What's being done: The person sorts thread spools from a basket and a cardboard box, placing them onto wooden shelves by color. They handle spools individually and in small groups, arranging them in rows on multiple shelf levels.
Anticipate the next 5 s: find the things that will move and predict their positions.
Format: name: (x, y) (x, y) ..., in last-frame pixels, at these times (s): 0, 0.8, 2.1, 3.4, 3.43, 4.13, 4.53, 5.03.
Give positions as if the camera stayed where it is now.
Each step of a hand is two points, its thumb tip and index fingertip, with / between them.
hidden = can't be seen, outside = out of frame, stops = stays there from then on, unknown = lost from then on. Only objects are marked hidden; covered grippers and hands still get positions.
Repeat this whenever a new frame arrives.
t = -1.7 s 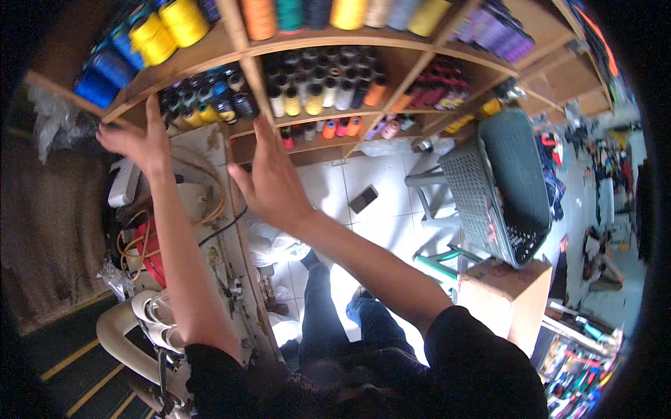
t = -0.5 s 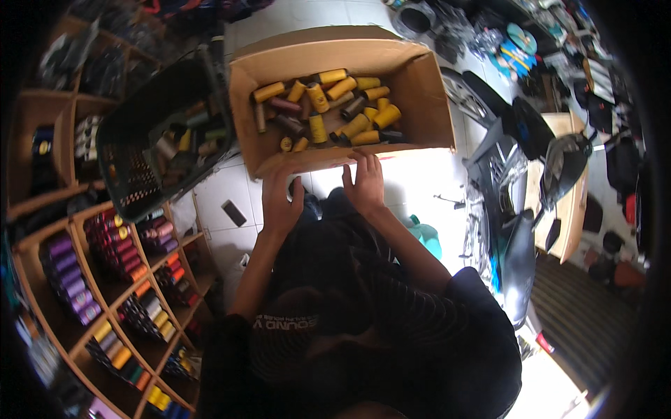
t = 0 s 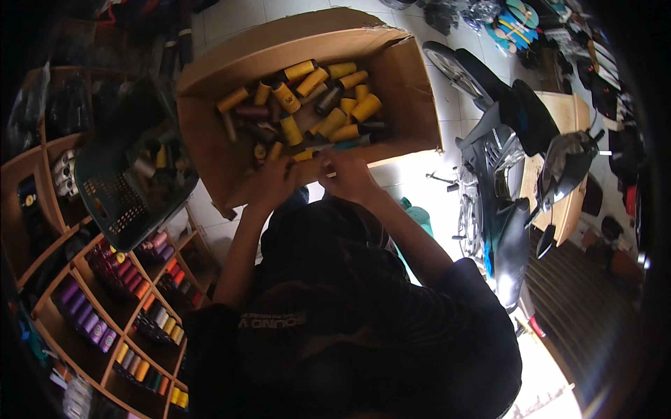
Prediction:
pale yellow thread spool with blue core: (332, 123) (332, 123) (289, 151) (246, 330) (244, 333) (191, 383) (177, 396) (170, 393)
left hand: (296, 169)/(291, 161) (326, 147)/(317, 132) (300, 154)/(279, 150) (250, 326)/(246, 324) (248, 328)/(243, 326) outside outside outside
right hand: (323, 177)/(323, 160) (350, 121)/(350, 99) (308, 131)/(313, 117) (263, 317)/(243, 310) (259, 320)/(239, 313) (197, 373)/(187, 365) (181, 386)/(170, 381) (171, 381)/(164, 378)

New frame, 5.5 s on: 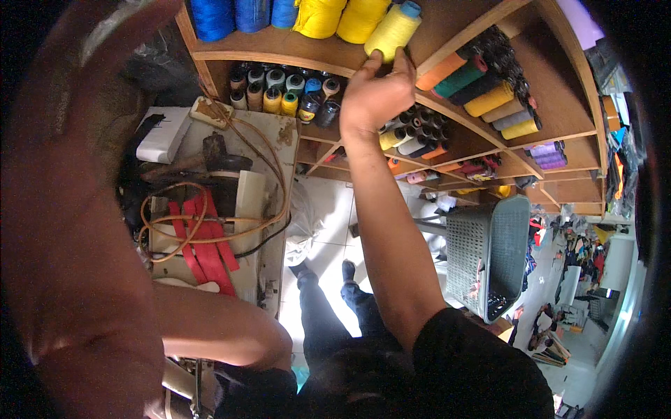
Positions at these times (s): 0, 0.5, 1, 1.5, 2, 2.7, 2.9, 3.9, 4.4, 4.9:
pale yellow thread spool with blue core: (393, 30) (398, 37) (396, 40) (428, 60) (428, 60) hidden hidden hidden hidden hidden
gray thread spool in plastic wrap: (460, 338) (460, 338) (460, 338) (460, 338) (460, 338) (460, 338) (460, 338) (460, 338) (458, 339) (472, 359)
left hand: (65, 113)/(81, 60) (333, 60)/(317, 32) (337, 62)/(323, 32) (328, 67)/(313, 30) (386, 211)/(383, 189) (462, 364)/(471, 362) (453, 374)/(465, 372) (447, 363)/(449, 364) (446, 369)/(453, 363) (458, 353)/(447, 345)
right hand: (378, 58)/(398, 49) (384, 55)/(397, 55) (380, 53)/(389, 53) (373, 123)/(382, 114) (410, 320)/(410, 317) (459, 384)/(460, 385) (452, 388)/(451, 389) (435, 344)/(434, 342) (440, 331)/(431, 335) (450, 361)/(440, 353)

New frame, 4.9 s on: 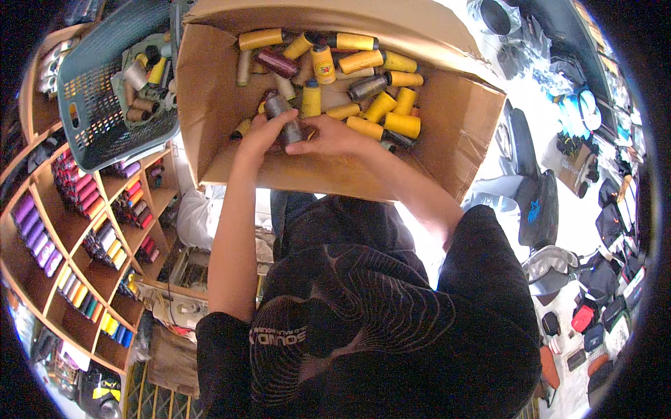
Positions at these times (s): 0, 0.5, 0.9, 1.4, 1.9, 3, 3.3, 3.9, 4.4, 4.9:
gray thread spool in plastic wrap: (283, 117) (271, 125) (234, 125) (231, 131) (228, 129) (231, 127) (230, 127) (226, 137) (163, 239) (175, 324)
gray thread spool with green core: hidden hidden (343, 59) (343, 59) (343, 59) (343, 59) (343, 59) (348, 59) (353, 60) (241, 163)
maroon thread spool with yellow label: (265, 107) (265, 107) (265, 107) (265, 107) (269, 114) (349, 88) (338, 97) (343, 91) (347, 87) hidden
yellow thread spool with round label: (323, 64) (321, 53) (372, 67) (366, 71) (366, 71) (366, 71) (366, 71) (366, 71) hidden hidden
left hand: (295, 110)/(286, 116) (274, 109)/(267, 116) (236, 109)/(239, 111) (237, 114)/(242, 120) (238, 120)/(239, 125) (235, 119)/(233, 115) (238, 120)/(235, 113) (249, 128)/(245, 118) (208, 199)/(208, 169) (182, 277)/(188, 249)
right hand: (289, 152)/(300, 129) (306, 63)/(333, 52) (341, 95)/(349, 87) (300, 109)/(301, 105) (283, 110)/(278, 100) (346, 90)/(362, 80) (339, 99)/(344, 83) (335, 68)/(336, 60) (351, 46)/(364, 40) (233, 114)/(241, 119)

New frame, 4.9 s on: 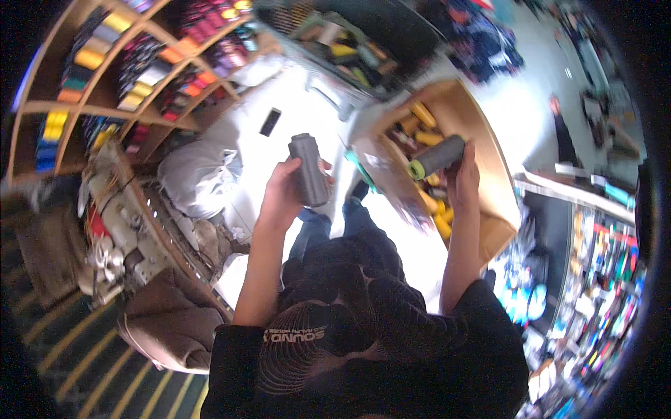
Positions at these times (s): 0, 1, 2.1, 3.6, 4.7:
gray thread spool in plastic wrap: (308, 170) (85, 160) (53, 134) hidden hidden
gray thread spool with green core: (437, 157) (142, 122) (61, 120) hidden hidden
left hand: (294, 159)/(316, 152) (89, 153)/(86, 161) (62, 133)/(52, 141) unknown
right hand: (470, 141)/(445, 143) (150, 137)/(151, 124) (69, 130)/(67, 115) (292, 187)/(300, 178) (408, 225)/(415, 225)

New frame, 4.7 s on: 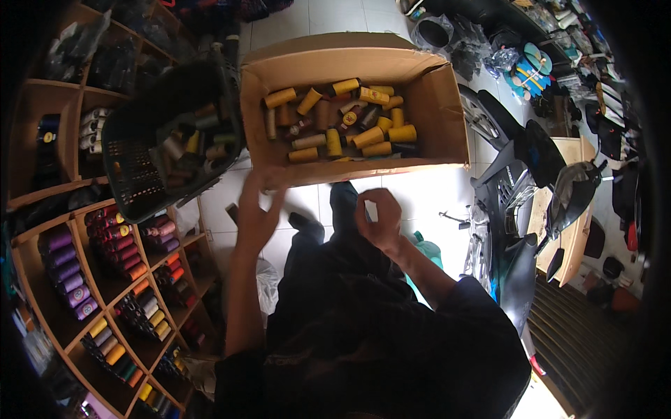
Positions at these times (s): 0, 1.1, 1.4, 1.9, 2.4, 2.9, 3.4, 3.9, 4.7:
maroon thread spool with white-green label: (302, 126) (302, 126) (302, 126) (302, 126) (302, 126) (302, 126) (309, 122) (303, 133) (302, 112)
small yellow thread spool with black core: hidden (288, 156) (290, 156) (293, 156) (295, 156) (302, 158) (317, 141) stops
left hand: (285, 190)/(279, 172) (322, 171)/(309, 165) (286, 174)/(279, 172) (283, 174)/(280, 172) (288, 169)/(283, 159) (295, 170)/(287, 162) (310, 148)/(298, 132) (298, 151)/(291, 138) (307, 132)/(285, 117)
right hand: (363, 201)/(364, 198) (379, 151)/(374, 135) (401, 133)/(402, 120) (398, 131)/(395, 120) (345, 145)/(341, 135) (383, 154)/(384, 150) (378, 154)/(384, 153) (374, 150)/(376, 148) (360, 136)/(358, 120)

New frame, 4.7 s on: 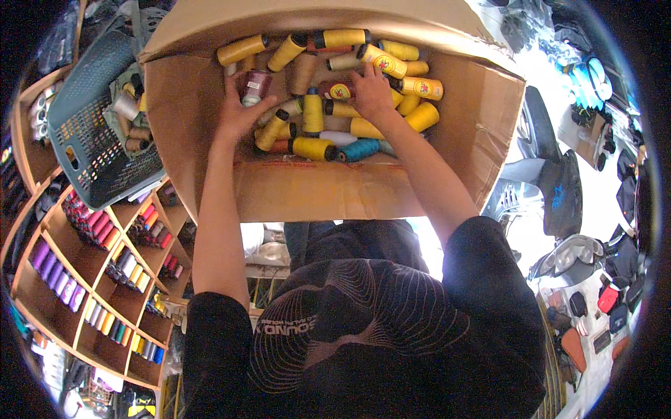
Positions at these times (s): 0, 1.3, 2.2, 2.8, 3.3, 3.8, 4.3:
maroon thread spool with white-green label: (255, 88) (184, 266) (165, 350) (148, 352) (142, 349) stops
maroon thread spool with yellow label: (339, 91) (247, 183) (148, 323) (150, 330) (142, 340) (138, 339) (132, 334)
left hand: (272, 97)/(245, 73) (213, 215)/(192, 164) (168, 334)/(165, 325) (145, 336)/(149, 337) (141, 332)/(143, 340) (143, 333)/(145, 342) (144, 332)/(145, 336)
right hand: (353, 96)/(354, 74) (292, 133)/(276, 110) (143, 302)/(147, 292) (153, 316)/(148, 307) (146, 333)/(134, 328) (141, 332)/(132, 331) (137, 324)/(134, 322)

